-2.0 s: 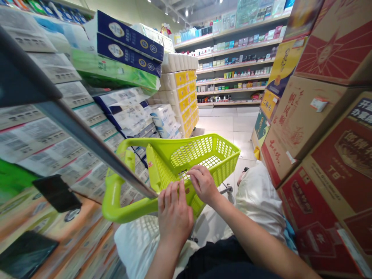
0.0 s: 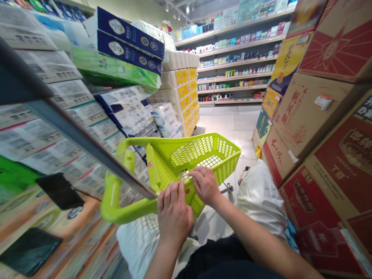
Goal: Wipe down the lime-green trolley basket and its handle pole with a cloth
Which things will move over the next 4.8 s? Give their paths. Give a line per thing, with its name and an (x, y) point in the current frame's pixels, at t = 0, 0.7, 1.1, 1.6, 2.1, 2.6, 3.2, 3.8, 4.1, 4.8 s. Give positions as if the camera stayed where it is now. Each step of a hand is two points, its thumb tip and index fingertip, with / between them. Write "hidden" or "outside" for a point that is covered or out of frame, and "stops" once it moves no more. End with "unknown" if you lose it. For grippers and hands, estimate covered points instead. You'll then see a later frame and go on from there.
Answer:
left hand: (183, 203)/(183, 181) (184, 202)/(184, 180) (184, 203)/(184, 181) (185, 202)/(185, 180) (181, 196)/(183, 175) (174, 193)/(174, 179) (189, 194)/(190, 176) stops
right hand: (194, 179)/(188, 176) (193, 178)/(186, 176) (193, 177)/(188, 175) (194, 176)/(189, 174) (193, 171)/(188, 169) (200, 171)/(195, 170) (198, 175)/(192, 173) (198, 178)/(192, 174) (205, 174)/(200, 171) (199, 177)/(193, 174)

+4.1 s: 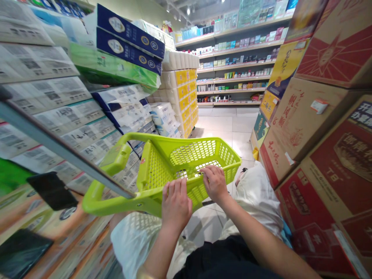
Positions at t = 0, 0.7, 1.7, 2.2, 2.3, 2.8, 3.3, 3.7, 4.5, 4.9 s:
right hand: (203, 175)/(198, 172) (196, 178)/(191, 175) (203, 175)/(198, 173) (204, 175)/(199, 174) (199, 178)/(194, 176) (201, 176)/(196, 174) (201, 175)/(196, 173) (202, 176)/(196, 173) (195, 179)/(189, 174) (203, 174)/(197, 170)

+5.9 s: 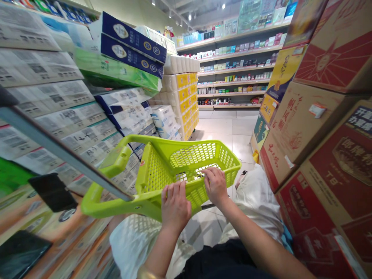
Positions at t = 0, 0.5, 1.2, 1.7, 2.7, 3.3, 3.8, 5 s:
lime-green shopping trolley with pole: (171, 172) (171, 171) (172, 171) (174, 170) (179, 166) (182, 160) (183, 159) (179, 162)
left hand: (184, 199)/(186, 182) (183, 199)/(186, 182) (185, 197)/(187, 181) (187, 195)/(190, 177) (178, 188)/(185, 174) (172, 181)/(178, 169) (195, 189)/(201, 172) (185, 183)/(188, 180)
right hand: (205, 176)/(199, 172) (206, 176)/(201, 172) (199, 178)/(193, 175) (208, 172)/(203, 168) (217, 173)/(212, 169) (214, 178)/(208, 172) (214, 182)/(208, 176) (205, 198)/(197, 187)

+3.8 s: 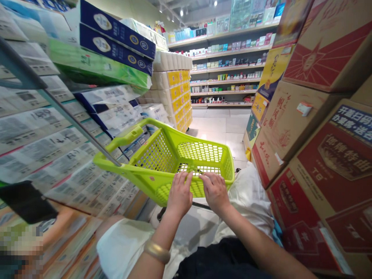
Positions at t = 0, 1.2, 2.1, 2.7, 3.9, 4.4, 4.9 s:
left hand: (188, 191)/(193, 173) (177, 185)/(180, 182) (176, 187)/(180, 186) (176, 187)/(178, 186) (173, 189)/(176, 187) stops
right hand: (207, 182)/(200, 176) (198, 199)/(189, 188) (201, 204)/(191, 193) (198, 206)/(188, 194) (197, 207)/(187, 195) (203, 209)/(192, 195) (201, 211)/(190, 198)

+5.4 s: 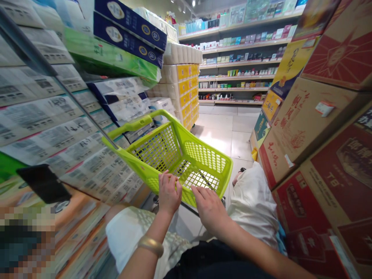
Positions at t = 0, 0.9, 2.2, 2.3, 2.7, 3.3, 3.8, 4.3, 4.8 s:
left hand: (177, 182)/(179, 182) (190, 186)/(194, 188) (189, 195)/(192, 184) (194, 201)/(198, 191) (199, 208)/(197, 204) stops
right hand: (199, 200)/(191, 187) (202, 199)/(193, 187) (208, 199)/(200, 191) (204, 203)/(196, 195) (208, 195)/(201, 190) (202, 200)/(195, 198) stops

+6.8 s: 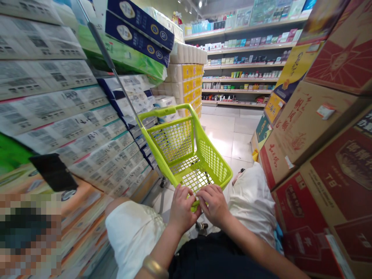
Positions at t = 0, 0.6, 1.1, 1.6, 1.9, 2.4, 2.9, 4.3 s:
left hand: (199, 204)/(197, 203) (198, 204)/(196, 204) (193, 206)/(191, 205) (193, 202)/(191, 202) (193, 202)/(191, 200) (192, 202)/(190, 199) (193, 203)/(190, 201) (185, 202)/(183, 200)
right hand: (202, 195)/(198, 196) (204, 191)/(201, 191) (208, 189)/(204, 189) (207, 189)/(201, 189) (196, 195)/(192, 195) (197, 195)/(192, 195) (196, 195)/(192, 196) (202, 189)/(198, 189)

